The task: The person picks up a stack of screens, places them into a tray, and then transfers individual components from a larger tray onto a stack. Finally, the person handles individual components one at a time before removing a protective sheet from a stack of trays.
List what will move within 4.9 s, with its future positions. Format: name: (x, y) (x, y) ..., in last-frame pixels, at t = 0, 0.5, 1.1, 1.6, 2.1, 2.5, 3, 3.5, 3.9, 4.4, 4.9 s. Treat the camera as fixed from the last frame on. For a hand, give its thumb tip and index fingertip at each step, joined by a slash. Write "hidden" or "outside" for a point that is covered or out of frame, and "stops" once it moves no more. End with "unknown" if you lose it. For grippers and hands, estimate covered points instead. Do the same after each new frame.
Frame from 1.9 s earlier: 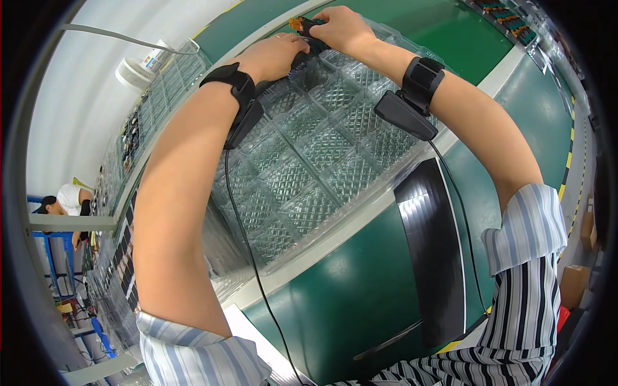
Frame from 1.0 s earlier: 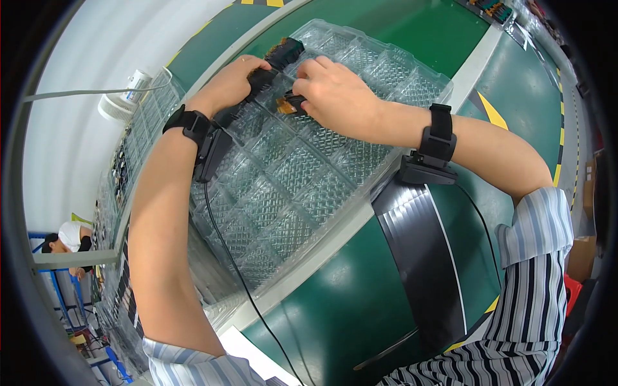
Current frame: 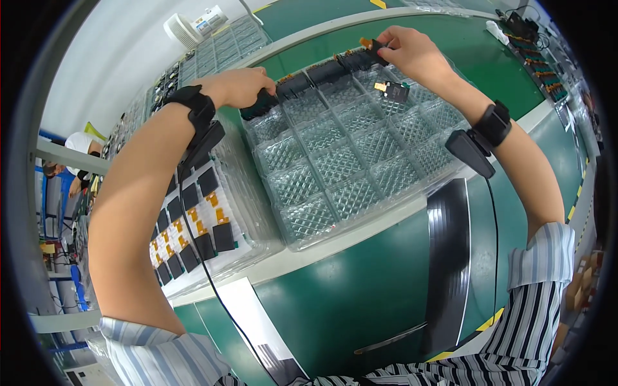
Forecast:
black screen with orange flex cable: (378, 52) (281, 71) hidden hidden hidden hidden hidden hidden hidden hidden hidden
black screen with orange flex cable: hidden hidden (377, 48) (374, 52) (372, 53) (391, 31) (395, 48) (398, 48) (401, 48) (399, 48) (370, 55)
left hand: (249, 93)/(269, 93) (245, 75)/(264, 74) (274, 69)/(287, 63) (279, 76)/(290, 68) (301, 75)/(310, 66) (338, 59)/(346, 52) (347, 60)/(357, 53) (352, 58)/(372, 46) (358, 60)/(382, 46) (354, 64)/(370, 42) (350, 63)/(359, 40)
right hand: (382, 52)/(383, 40) (282, 63)/(288, 53) (376, 41)/(380, 37) (371, 42)/(377, 41) (369, 40)/(378, 40) (399, 35)/(407, 33) (395, 37)/(404, 42) (394, 32)/(398, 35) (398, 35)/(401, 36) (400, 26)/(405, 31) (376, 41)/(378, 45)

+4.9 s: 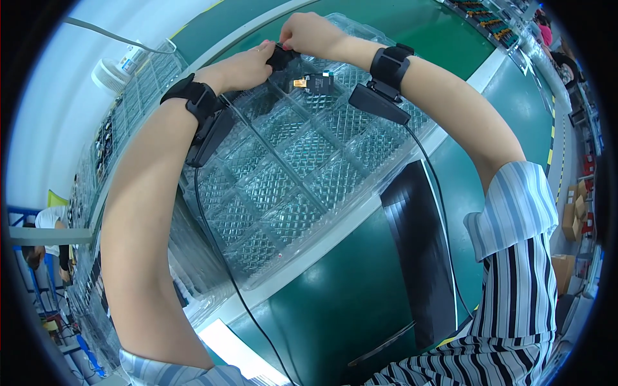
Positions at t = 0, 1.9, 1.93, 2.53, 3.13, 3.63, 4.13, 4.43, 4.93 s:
black screen with orange flex cable: hidden hidden hidden (317, 33) (317, 18) (317, 35) (320, 34) (315, 37) hidden
right hand: (286, 36)/(290, 40) (295, 41)/(293, 41) (296, 42)/(293, 41) (315, 22)/(321, 25) (316, 16)/(327, 16) (315, 23)/(324, 25) (317, 22)/(324, 24) (318, 25)/(320, 30) (321, 25)/(328, 28)

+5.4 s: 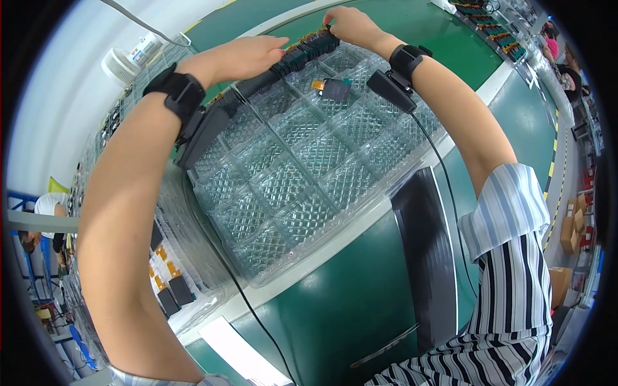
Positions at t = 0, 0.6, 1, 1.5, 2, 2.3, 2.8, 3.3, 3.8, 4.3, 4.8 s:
small bunch of black screens with orange flex cables: (334, 90) (336, 94) (334, 96) (335, 94) (335, 95) (314, 61) (280, 59) (247, 68) (248, 65) (249, 62) (250, 58)
left hand: (281, 50)/(286, 37) (231, 45)/(240, 29) (218, 101)/(243, 84) (219, 104)/(241, 91) (248, 76)/(274, 53) (246, 84)/(271, 63) (243, 86)/(276, 63) (213, 95)/(242, 84) (220, 93)/(226, 96) (211, 97)/(237, 76) (220, 105)/(247, 74)
right hand: (331, 20)/(333, 23) (342, 84)/(336, 72) (341, 94)/(340, 80) (338, 92)/(338, 76) (334, 90)/(336, 78) (309, 59)/(313, 54) (274, 45)/(280, 44) (245, 59)/(249, 53) (237, 74)/(244, 67) (238, 65)/(242, 56) (242, 39)/(246, 36)

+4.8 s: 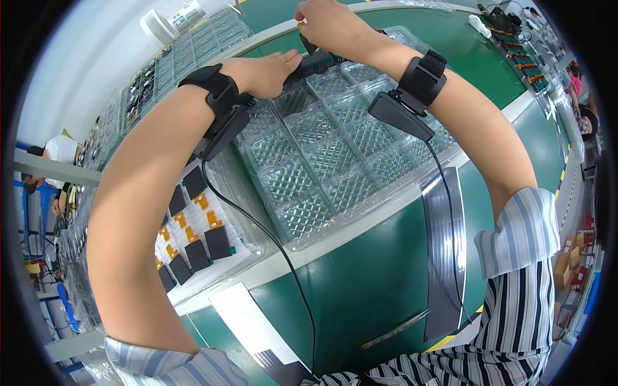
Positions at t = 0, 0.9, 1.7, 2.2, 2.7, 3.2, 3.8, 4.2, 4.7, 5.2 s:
small bunch of black screens with orange flex cables: (308, 41) (268, 65) (276, 49) (280, 40) (293, 43) (293, 47) (295, 47) (364, 45) (369, 101) (380, 53)
left hand: (270, 78)/(297, 57) (227, 87)/(261, 77) (231, 79)/(253, 72) (241, 72)/(254, 65) (258, 87)/(254, 77) (244, 76)/(254, 63) (202, 102)/(223, 81) (226, 74)/(250, 58) (309, 79)/(327, 66) (325, 62)/(351, 51)
right hand: (303, 24)/(307, 22) (266, 48)/(266, 44) (249, 47)/(251, 37) (279, 33)/(279, 26) (287, 33)/(291, 29) (286, 30)/(292, 31) (284, 31)/(290, 31) (352, 38)/(355, 36) (374, 101)/(363, 90) (385, 53)/(382, 39)

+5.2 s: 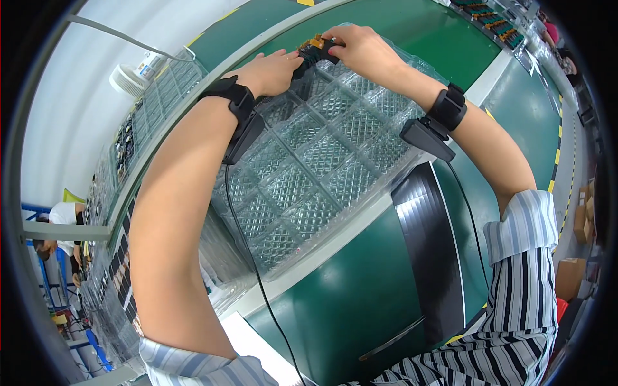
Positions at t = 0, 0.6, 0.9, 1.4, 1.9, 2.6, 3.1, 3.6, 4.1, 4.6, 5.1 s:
small bunch of black screens with orange flex cables: (328, 49) (321, 36) (321, 40) (283, 68) (272, 79) (274, 76) (273, 78) (274, 78) hidden hidden hidden
left hand: (278, 75)/(303, 55) (271, 72)/(303, 53) (267, 69)/(303, 49) (242, 94)/(277, 74) (240, 99)/(270, 72) (249, 92)/(267, 62) unknown
right hand: (333, 48)/(326, 34) (323, 26)/(324, 26) (321, 29)/(321, 25) (283, 57)/(283, 51) (268, 63)/(272, 59) (275, 61)/(278, 61) (275, 66)/(277, 69) (284, 72)/(286, 71) (293, 66)/(277, 66) (343, 21)/(332, 17) (338, 36)/(308, 33)

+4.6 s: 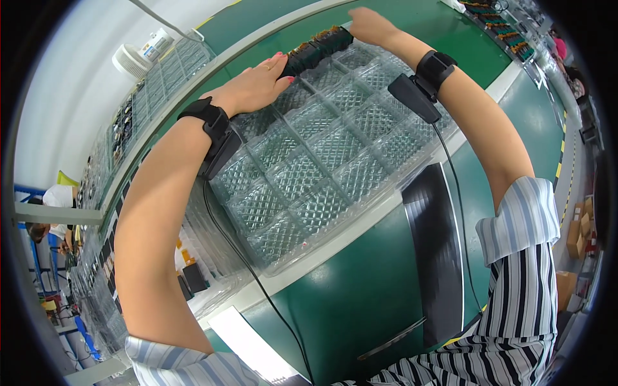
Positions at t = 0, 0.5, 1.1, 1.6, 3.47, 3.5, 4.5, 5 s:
left hand: (286, 79)/(282, 56) (296, 74)/(288, 53) (323, 55)/(316, 38) (298, 43)/(293, 28) outside outside (107, 254)/(101, 237) (105, 257)/(98, 248)
right hand: (350, 26)/(339, 21) (345, 40)/(316, 34) (351, 39)/(336, 32) (339, 43)/(314, 28) (136, 211)/(126, 188) (129, 213)/(121, 191) (137, 177)/(141, 171) (232, 42)/(220, 29)

